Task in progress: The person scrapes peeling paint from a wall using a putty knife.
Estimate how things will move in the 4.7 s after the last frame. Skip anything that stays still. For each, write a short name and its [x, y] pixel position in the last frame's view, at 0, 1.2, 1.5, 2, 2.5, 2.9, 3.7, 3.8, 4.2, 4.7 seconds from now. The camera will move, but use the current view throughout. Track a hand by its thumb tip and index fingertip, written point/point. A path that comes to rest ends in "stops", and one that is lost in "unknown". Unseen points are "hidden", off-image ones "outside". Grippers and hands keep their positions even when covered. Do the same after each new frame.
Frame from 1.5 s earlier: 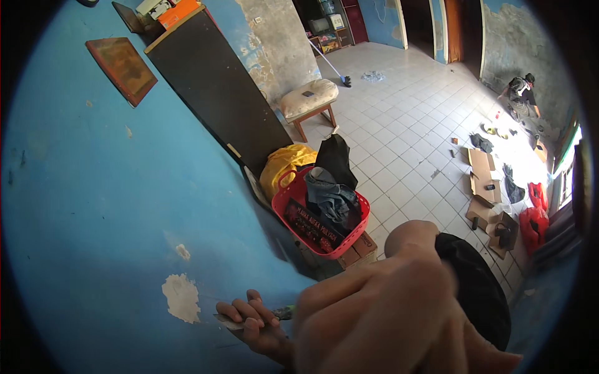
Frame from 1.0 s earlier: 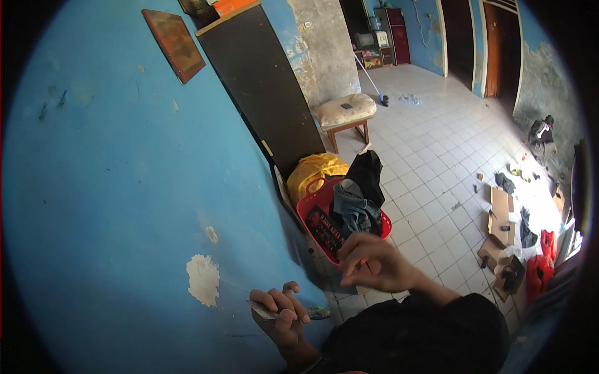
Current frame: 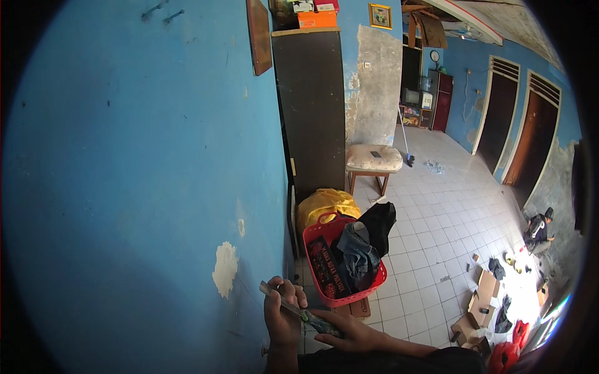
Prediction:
putty knife with green and black handle: [299, 312] [292, 302] [287, 297] [282, 293] [267, 274] [263, 281] [257, 294] [262, 286] [262, 296] [264, 289]
left hand: [272, 290]/[284, 281] [257, 283]/[276, 270] [256, 282]/[274, 265] [251, 274]/[270, 259] [252, 274]/[258, 256] [246, 275]/[252, 259] [243, 275]/[246, 260] [243, 274]/[249, 253] [248, 282]/[258, 271] [248, 282]/[263, 263]
right hand: [318, 339]/[312, 310] [310, 329]/[304, 296] [305, 324]/[300, 292] [299, 320]/[293, 286] [283, 305]/[281, 268] [277, 314]/[278, 273] [285, 324]/[271, 283] [286, 322]/[269, 284] [284, 327]/[272, 287] [286, 332]/[271, 291]

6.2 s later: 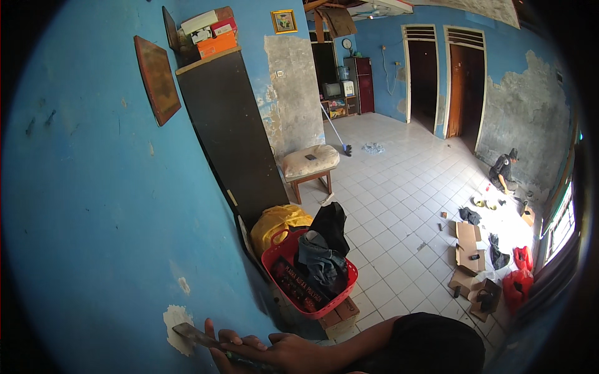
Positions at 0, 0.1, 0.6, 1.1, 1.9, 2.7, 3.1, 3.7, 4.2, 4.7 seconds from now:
putty knife with green and black handle: [225, 351] [224, 354] [225, 350] [217, 347] [215, 362] [220, 354] [228, 351] [227, 355] [213, 343] hidden
left hand: [207, 349]/[211, 326] [209, 352]/[213, 326] [202, 345]/[207, 312] [194, 339]/[202, 312] [184, 344]/[193, 314] [194, 349]/[200, 324] [200, 345]/[212, 321] [202, 349]/[213, 327] [224, 331]/[229, 314] [310, 300]/[298, 284]
right hand: [264, 372]/[231, 345] outside/[231, 349] [268, 370]/[227, 337] [261, 369]/[224, 335] [245, 373]/[221, 346] [261, 372]/[232, 348] [272, 369]/[237, 342] outside/[232, 346] [257, 373]/[219, 348] [296, 367]/[257, 338]

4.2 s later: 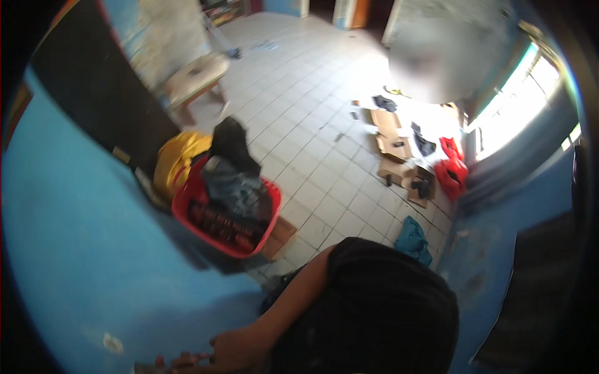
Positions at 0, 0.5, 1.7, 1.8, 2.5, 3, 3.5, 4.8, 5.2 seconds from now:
putty knife with green and black handle: [183, 370] hidden hidden hidden [417, 301] outside outside outside [392, 297]
left hand: [181, 358]/[171, 327] [245, 292]/[221, 263] [413, 232]/[374, 217] [417, 222]/[382, 209] [413, 250]/[390, 268] outside unknown
right hand: [240, 369]/[191, 368] [271, 352]/[214, 353] [402, 364]/[360, 368] [415, 345]/[373, 346] [440, 307]/[410, 310] outside outside outside [407, 300]/[390, 289]

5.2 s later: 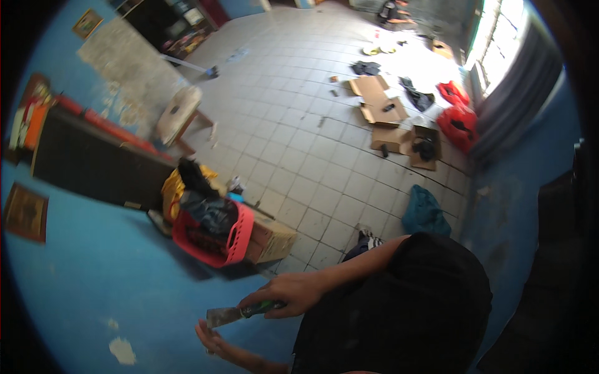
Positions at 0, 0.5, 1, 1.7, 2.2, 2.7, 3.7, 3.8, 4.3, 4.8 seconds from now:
putty knife with green and black handle: [243, 312] [307, 170] [257, 146] [207, 105] [201, 73] [204, 65] [191, 44] [194, 37] [194, 36] [180, 34]
left hand: [213, 336]/[195, 328] [285, 172]/[251, 167] [236, 153]/[225, 150] [201, 113]/[194, 111] [190, 80]/[190, 82] [194, 69]/[195, 72] [184, 47]/[181, 51] [187, 38]/[184, 41] [187, 40]/[187, 41] [173, 37]/[174, 36]
right hand: [273, 317]/[242, 305] [329, 185]/[311, 168] [274, 149]/[259, 138] [217, 103]/[209, 97] [210, 67]/[201, 65] [210, 61]/[204, 60] [195, 42]/[192, 42] [200, 36]/[196, 35] [198, 34]/[196, 34] [184, 33]/[182, 33]

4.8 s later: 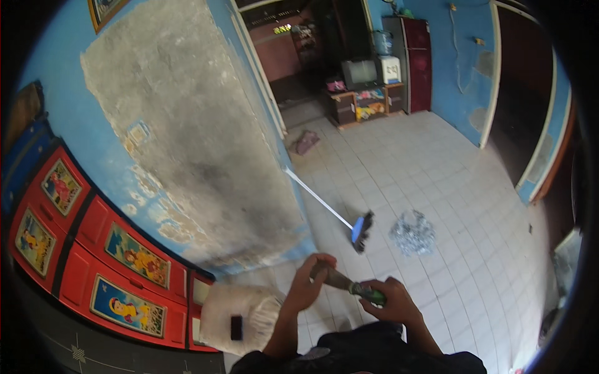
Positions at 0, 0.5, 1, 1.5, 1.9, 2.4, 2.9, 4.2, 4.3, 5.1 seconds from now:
putty knife with green and black handle: [351, 286] [347, 215] [343, 317] outside hidden hidden hidden hidden hidden hidden
left hand: [324, 271]/[331, 263] [346, 281]/[345, 283] [403, 284]/[403, 297] outside outside unknown
right hand: [362, 304]/[361, 288] [361, 221]/[356, 215] [360, 308]/[345, 308] outside unknown

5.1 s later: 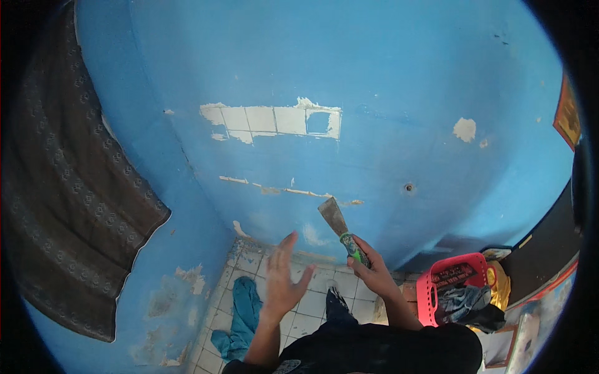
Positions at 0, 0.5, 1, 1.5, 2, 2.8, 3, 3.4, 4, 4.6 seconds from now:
putty knife with green and black handle: [343, 235] [327, 152] [322, 133] [322, 135] [319, 133] [316, 131] stops
left hand: [308, 267]/[294, 238] [336, 167]/[320, 139] [336, 142]/[308, 119] [333, 143]/[309, 120] [330, 138]/[307, 121] [326, 138]/[304, 121] [323, 139]/[300, 121] [323, 141]/[299, 119] [326, 141]/[299, 116] [323, 138]/[301, 121]
right hand: [348, 260]/[351, 237] [336, 174]/[333, 152] [330, 154]/[329, 132] [328, 151]/[328, 131] [326, 151]/[326, 131] [323, 146]/[323, 128] [317, 145]/[319, 130] [317, 146]/[320, 132] [317, 146]/[319, 134] [319, 143]/[324, 132]

